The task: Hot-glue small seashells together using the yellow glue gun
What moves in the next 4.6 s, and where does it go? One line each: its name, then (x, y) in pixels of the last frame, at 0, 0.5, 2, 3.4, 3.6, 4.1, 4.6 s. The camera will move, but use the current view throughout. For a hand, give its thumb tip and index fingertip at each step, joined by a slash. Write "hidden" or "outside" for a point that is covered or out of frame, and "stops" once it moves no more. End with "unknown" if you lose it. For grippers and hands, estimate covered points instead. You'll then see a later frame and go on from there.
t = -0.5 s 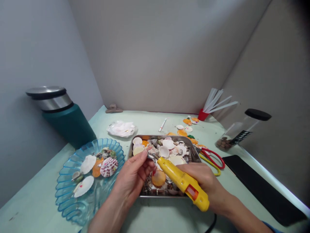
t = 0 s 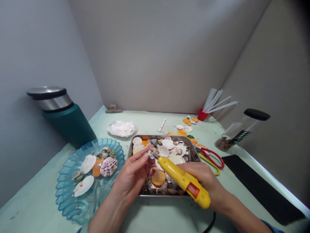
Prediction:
yellow glue gun: (184, 181) (185, 182) (188, 178) (186, 162) (186, 150) (179, 147) (183, 153)
right hand: (178, 187)/(177, 182) (179, 188)/(177, 182) (182, 184)/(178, 179) (185, 167)/(183, 168) (192, 159)/(185, 155) (192, 155)/(187, 151) (198, 160)/(189, 155)

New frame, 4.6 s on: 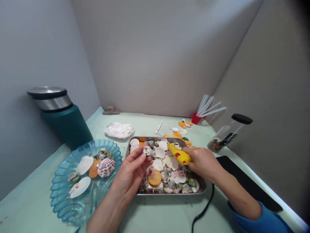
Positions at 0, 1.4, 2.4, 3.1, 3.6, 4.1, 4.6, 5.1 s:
yellow glue gun: (178, 154) (183, 174) (184, 176) (185, 177) (185, 177) (185, 176) (183, 180) (184, 180)
right hand: (191, 160)/(184, 156) (178, 178)/(176, 177) (178, 182)/(180, 181) (180, 183)/(176, 177) (180, 183)/(176, 178) (179, 181)/(175, 176) (178, 184)/(172, 175) (178, 186)/(171, 176)

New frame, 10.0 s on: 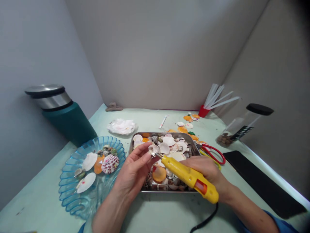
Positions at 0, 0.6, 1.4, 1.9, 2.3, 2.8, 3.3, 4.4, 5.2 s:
yellow glue gun: (190, 177) (190, 175) (190, 174) (190, 175) (190, 176) (190, 175) (189, 175) (190, 172) (192, 168)

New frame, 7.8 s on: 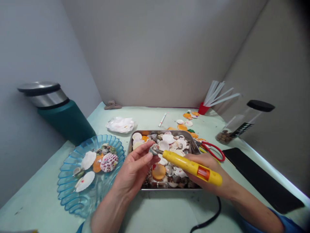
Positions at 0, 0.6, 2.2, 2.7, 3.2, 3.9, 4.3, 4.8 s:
yellow glue gun: (192, 168) (192, 167) (191, 175) (191, 171) stops
right hand: (184, 174)/(190, 177) (184, 173)/(189, 177) (184, 182)/(178, 172) (186, 178)/(182, 174) (190, 183)/(180, 173) (183, 179)/(179, 173) (185, 181)/(179, 172) (183, 179)/(184, 176)

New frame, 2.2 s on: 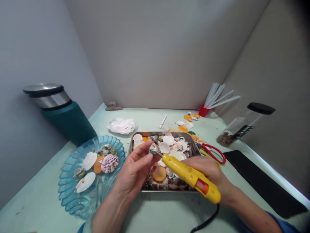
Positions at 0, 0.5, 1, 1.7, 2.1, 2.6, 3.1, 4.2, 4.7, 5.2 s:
right hand: (185, 184)/(179, 174) (187, 181)/(183, 176) (191, 185)/(181, 175) (184, 181)/(180, 175) (186, 183)/(180, 174) (184, 181)/(184, 178) (184, 182)/(186, 180) (186, 182)/(180, 174) stops

